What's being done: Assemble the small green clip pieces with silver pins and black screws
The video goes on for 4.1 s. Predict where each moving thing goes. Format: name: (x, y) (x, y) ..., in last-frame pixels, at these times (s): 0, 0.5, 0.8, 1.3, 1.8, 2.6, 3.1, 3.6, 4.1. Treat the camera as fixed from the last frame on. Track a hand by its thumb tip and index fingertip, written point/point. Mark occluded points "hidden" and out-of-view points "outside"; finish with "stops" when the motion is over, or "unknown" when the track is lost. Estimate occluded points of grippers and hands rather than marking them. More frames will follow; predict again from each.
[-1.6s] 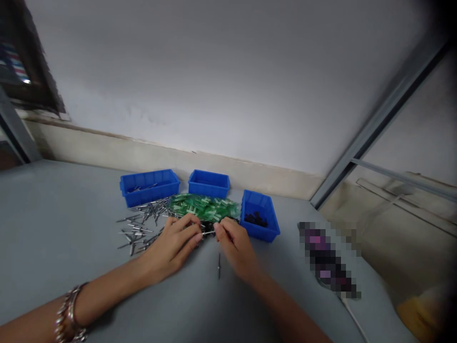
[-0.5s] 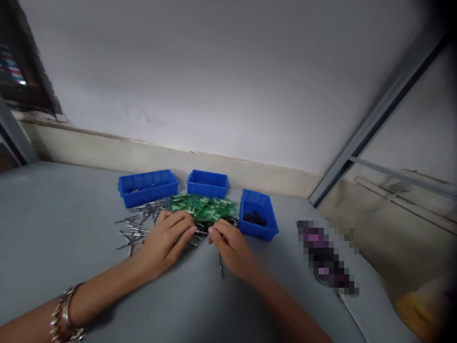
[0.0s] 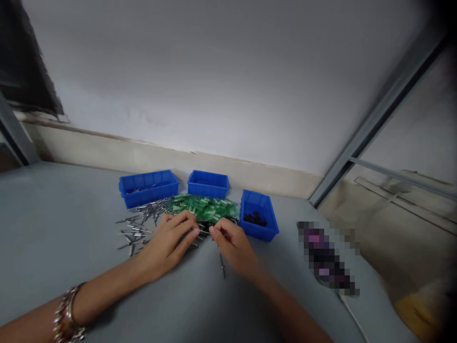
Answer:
silver metal pin: (204, 232) (206, 233) (206, 231) (206, 232) (207, 234) (207, 235) (208, 235) (202, 226) (134, 179)
left hand: (198, 231)/(200, 236) (200, 235)/(201, 240) (201, 234)/(199, 244) (200, 233)/(199, 242) (201, 235)/(200, 245) (201, 235)/(201, 242) (201, 236)/(201, 243) (193, 225)/(193, 230) (137, 177)/(135, 183)
right hand: (212, 228)/(216, 241) (213, 226)/(218, 240) (213, 226)/(218, 237) (213, 226)/(216, 241) (214, 227)/(218, 242) (214, 227)/(218, 241) (214, 226)/(218, 241) (211, 228)/(217, 241) (222, 254)/(229, 258)

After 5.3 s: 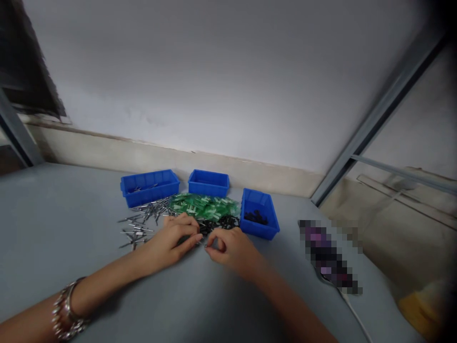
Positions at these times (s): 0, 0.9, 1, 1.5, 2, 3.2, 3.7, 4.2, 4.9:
silver metal pin: (205, 242) (207, 228) stops
left hand: (202, 236)/(197, 246) (200, 230)/(199, 233) (199, 231)/(199, 233) (200, 229)/(198, 241) stops
right hand: (208, 250)/(208, 248) (214, 222)/(215, 242) (213, 222)/(216, 240) (215, 221)/(214, 240) (212, 225)/(217, 238) (215, 221)/(216, 241) (214, 223)/(219, 238) stops

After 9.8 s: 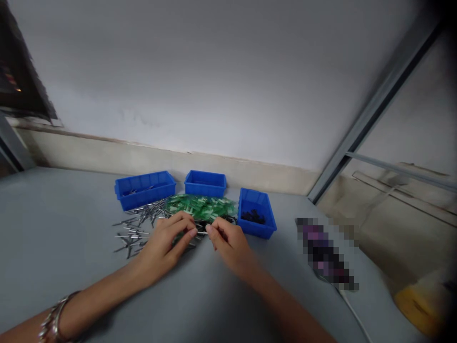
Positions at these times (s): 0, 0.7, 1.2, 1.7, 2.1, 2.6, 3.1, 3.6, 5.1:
silver metal pin: (201, 232) (129, 180) hidden hidden hidden hidden hidden hidden hidden
left hand: (196, 231)/(196, 239) (134, 178)/(130, 180) (151, 187)/(145, 184) (185, 218)/(186, 213) (195, 235)/(197, 241) (196, 233)/(194, 239) (197, 232)/(196, 239) (197, 232)/(196, 241) (193, 251)/(195, 255)
right hand: (208, 227)/(215, 243) (215, 234)/(212, 235) (214, 236)/(213, 235) (214, 233)/(211, 233) (204, 239)/(202, 238) (202, 234)/(203, 244) (202, 234)/(200, 237) (205, 234)/(202, 239) (234, 234)/(234, 236)

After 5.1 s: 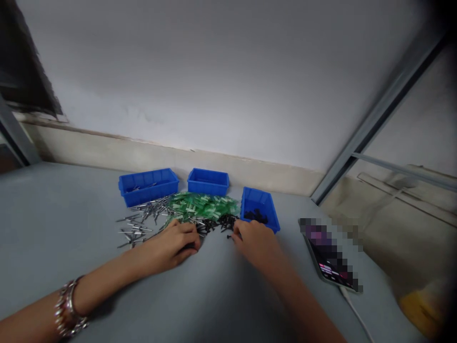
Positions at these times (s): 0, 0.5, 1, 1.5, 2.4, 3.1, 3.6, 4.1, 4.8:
small black screw: hidden hidden (204, 245) (201, 234) stops
left hand: (195, 248)/(198, 253) (198, 246)/(200, 248) (200, 246)/(199, 252) (198, 234)/(199, 239) stops
right hand: (237, 233)/(237, 235) (234, 239)/(230, 241) (206, 249)/(206, 249) (204, 236)/(208, 249) (207, 232)/(210, 246) (205, 235)/(205, 242) stops

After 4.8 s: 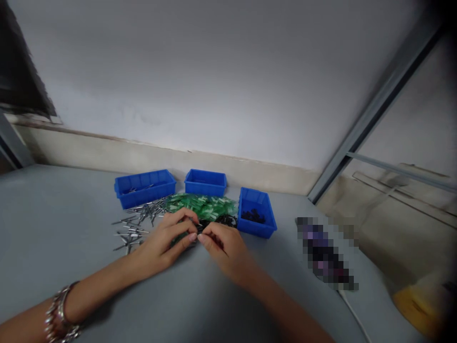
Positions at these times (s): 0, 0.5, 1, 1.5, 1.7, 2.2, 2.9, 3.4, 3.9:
small black screw: (197, 235) (232, 208) (259, 203) hidden hidden hidden hidden hidden hidden
right hand: (201, 236)/(203, 247) (234, 209)/(233, 212) (261, 204)/(262, 207) (225, 233)/(221, 226) (233, 235)/(227, 229) (231, 232)/(223, 224) (229, 232)/(225, 230) (230, 232)/(226, 229) (232, 234)/(228, 228)

